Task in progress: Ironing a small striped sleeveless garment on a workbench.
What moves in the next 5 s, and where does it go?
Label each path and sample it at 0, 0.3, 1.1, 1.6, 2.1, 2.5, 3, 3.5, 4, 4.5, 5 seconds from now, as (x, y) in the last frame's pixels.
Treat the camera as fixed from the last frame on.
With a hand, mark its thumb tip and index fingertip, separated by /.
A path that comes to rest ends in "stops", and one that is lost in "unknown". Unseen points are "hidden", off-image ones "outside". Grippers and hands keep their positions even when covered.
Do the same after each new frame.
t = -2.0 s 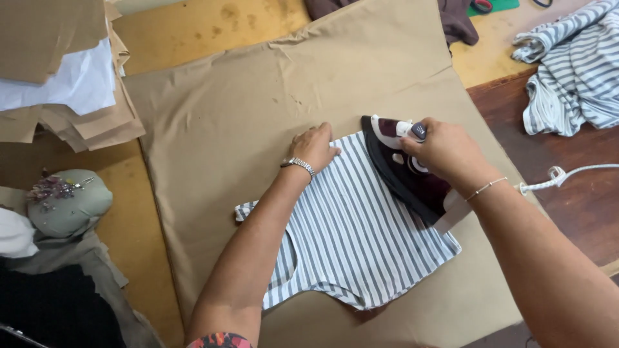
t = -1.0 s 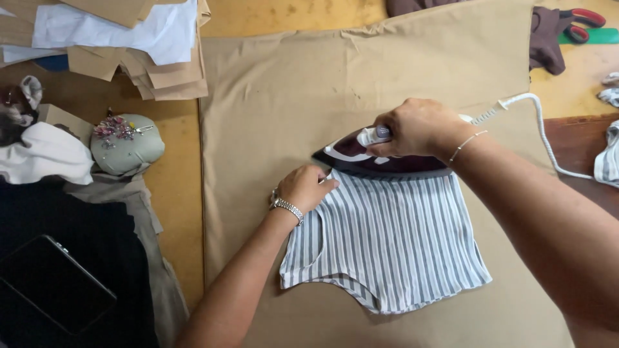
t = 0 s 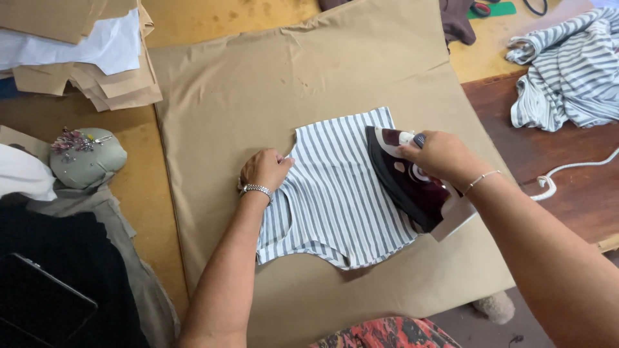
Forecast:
purple and white steam iron: (414, 182) (438, 212) (485, 176) (490, 180) (490, 180) (490, 180) (492, 181) (535, 228) (580, 286) (507, 253) (396, 192)
small striped sleeveless top: (334, 191) (337, 193) (350, 190) (339, 166) (372, 86) (350, 194) (351, 201) (351, 201) (351, 201) (351, 201) (344, 196)
left hand: (290, 162)/(284, 166) (292, 163)/(286, 169) (360, 129)/(357, 114) (328, 75)/(324, 74) (257, 141)/(253, 137) (283, 273)/(297, 270) (368, 289)/(368, 261) (362, 301)/(364, 276) (363, 307)/(363, 305) (397, 319)/(381, 320) (407, 264)/(409, 255)
right hand: (398, 147)/(419, 149) (424, 179)/(443, 181) (470, 147)/(492, 126) (415, 184)/(420, 178) (469, 145)/(462, 149) (438, 258)/(425, 243) (478, 138)/(503, 161) (538, 195)/(550, 232) (581, 260)/(610, 299) (486, 232)/(514, 252) (372, 184)/(396, 190)

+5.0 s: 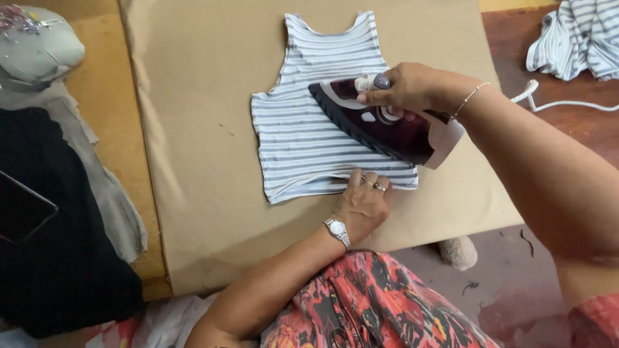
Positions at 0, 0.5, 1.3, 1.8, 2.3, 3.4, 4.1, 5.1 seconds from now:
purple and white steam iron: (387, 118) (447, 168) (429, 173) (425, 185) (359, 182) (312, 187) (331, 147) (307, 179)
left hand: (386, 196)/(389, 188) (329, 190)/(333, 178) (338, 191)/(348, 191) (290, 188)/(294, 190) (267, 193)/(269, 201) (235, 131)/(229, 127) (248, 103)/(244, 100) (282, 213)/(283, 208)
right hand: (362, 104)/(388, 115) (439, 166)/(453, 162) (424, 183)/(433, 178) (423, 195)/(444, 186) (348, 195)/(370, 181) (291, 199)/(310, 188) (312, 130)/(338, 127) (283, 181)/(303, 166)

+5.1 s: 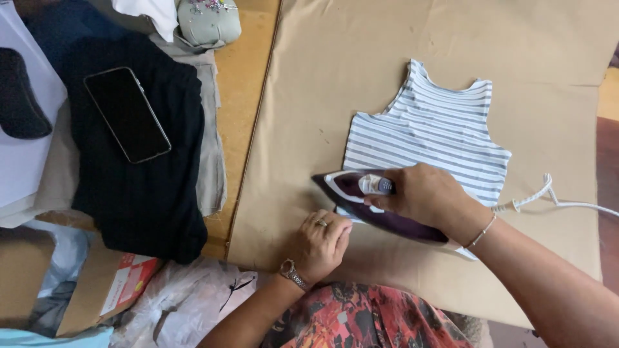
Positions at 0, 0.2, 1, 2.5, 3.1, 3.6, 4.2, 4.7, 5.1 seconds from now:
purple and white steam iron: (387, 205) (393, 175) (458, 195) (511, 218) (491, 120) (482, 132) (465, 98) (448, 105) (480, 195)
small striped sleeveless top: (430, 159) (430, 166) (414, 164) (406, 182) (419, 170) (416, 168) (419, 170) (421, 170) (413, 163)
left hand: (350, 226)/(353, 223) (366, 235)/(354, 230) (416, 75)/(406, 59) (475, 92)/(486, 90) (475, 57)/(478, 52) (415, 56)/(407, 58) (411, 57)/(405, 59) stops
right hand: (369, 199)/(388, 192) (381, 156)/(397, 161) (454, 175)/(459, 189) (521, 189)/(520, 208) (501, 85)/(497, 106) (489, 99)/(486, 117) (470, 64)/(469, 83) (449, 73)/(448, 92) (485, 160)/(483, 182)

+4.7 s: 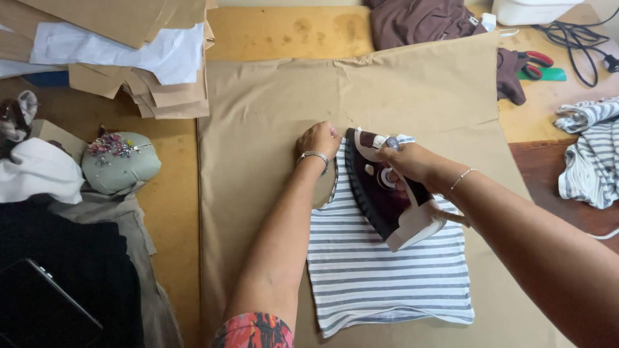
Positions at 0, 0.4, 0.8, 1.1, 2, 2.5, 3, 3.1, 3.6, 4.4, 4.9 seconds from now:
purple and white steam iron: (389, 186) (453, 273) outside outside (432, 238) (420, 181) (393, 186) (384, 176) (419, 227) (491, 265) (471, 253)
left hand: (338, 137)/(337, 139) (335, 137)/(336, 141) (341, 138)/(336, 141) (343, 138)/(337, 142) (337, 140)/(339, 141) (334, 139)/(337, 140) (328, 134)/(332, 133) (325, 138)/(325, 133) (320, 208)/(312, 210) (324, 221)/(315, 209) (371, 319)/(379, 319)
right hand: (379, 158)/(384, 172) (443, 236)/(449, 256) (554, 319)/(527, 347) outside (437, 219)/(437, 228) (422, 154)/(423, 164) (381, 166)/(393, 174) (370, 155)/(383, 164) (404, 207)/(417, 218) (483, 243)/(500, 255) (461, 240)/(480, 248)

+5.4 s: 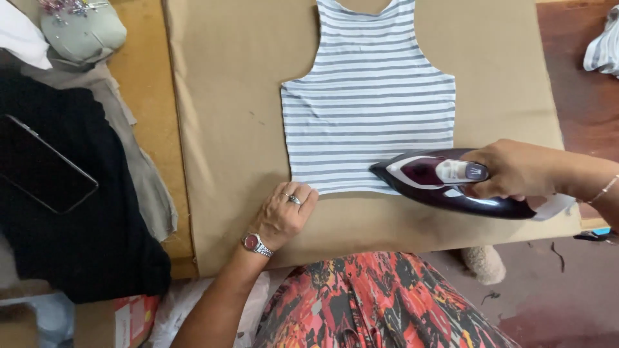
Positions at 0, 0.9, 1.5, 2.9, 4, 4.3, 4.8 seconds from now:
purple and white steam iron: (466, 184) (534, 113) (544, 117) (544, 117) (449, 193) (426, 133) (432, 125)
small striped sleeveless top: (368, 108) (368, 111) (384, 87) (343, 166) (333, 172) (331, 174) (338, 167)
left hand: (306, 191)/(311, 194) (363, 191)/(366, 168) (402, 89)/(396, 86) (402, 82)/(402, 75) (381, 76)/(381, 69) (378, 84)/(374, 72) (366, 101)/(357, 84)
right hand: (470, 195)/(477, 187) (526, 90)/(561, 73) (389, 148)/(408, 138) (442, 196)/(458, 185) (436, 162)/(461, 173) (419, 96)/(445, 105) (419, 92)/(444, 96)

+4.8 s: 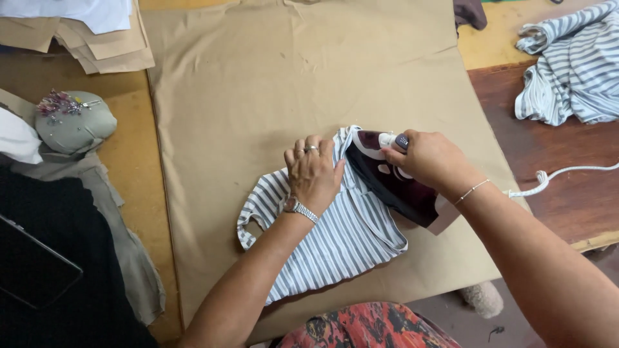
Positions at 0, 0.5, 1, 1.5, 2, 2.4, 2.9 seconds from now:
purple and white steam iron: (401, 179) (417, 193) (466, 144) stops
small striped sleeveless top: (324, 222) (324, 218) (320, 224) (308, 235) outside (299, 210) (292, 207)
left hand: (341, 162)/(331, 149) (353, 181)/(340, 180) (350, 194)/(344, 203) (264, 255)/(261, 265) (12, 197)/outside (344, 126)/(345, 130) (379, 238)/(373, 227)
right hand: (386, 153)/(407, 152) (404, 167)/(425, 162) (369, 164)/(371, 139) (347, 201)/(344, 179) (357, 335)/(374, 338) (387, 238)/(395, 253) (435, 167)/(451, 155)

